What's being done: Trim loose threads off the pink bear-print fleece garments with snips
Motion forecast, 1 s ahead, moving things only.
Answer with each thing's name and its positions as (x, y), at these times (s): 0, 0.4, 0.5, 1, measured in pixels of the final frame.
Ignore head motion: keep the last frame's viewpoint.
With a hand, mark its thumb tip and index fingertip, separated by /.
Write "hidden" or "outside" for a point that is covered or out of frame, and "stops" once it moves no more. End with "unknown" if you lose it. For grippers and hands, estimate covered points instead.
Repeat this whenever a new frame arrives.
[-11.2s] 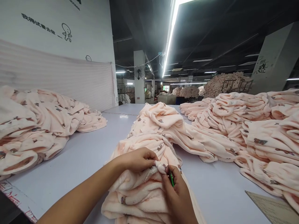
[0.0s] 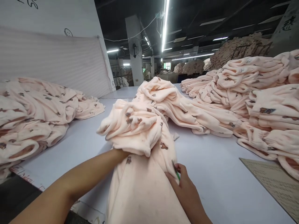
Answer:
green-handled thread snips: (176, 170) (159, 138) (159, 135) (169, 154)
right hand: (168, 170)/(173, 168) (155, 140)/(159, 139) (155, 137)/(159, 136) (161, 152)/(163, 152)

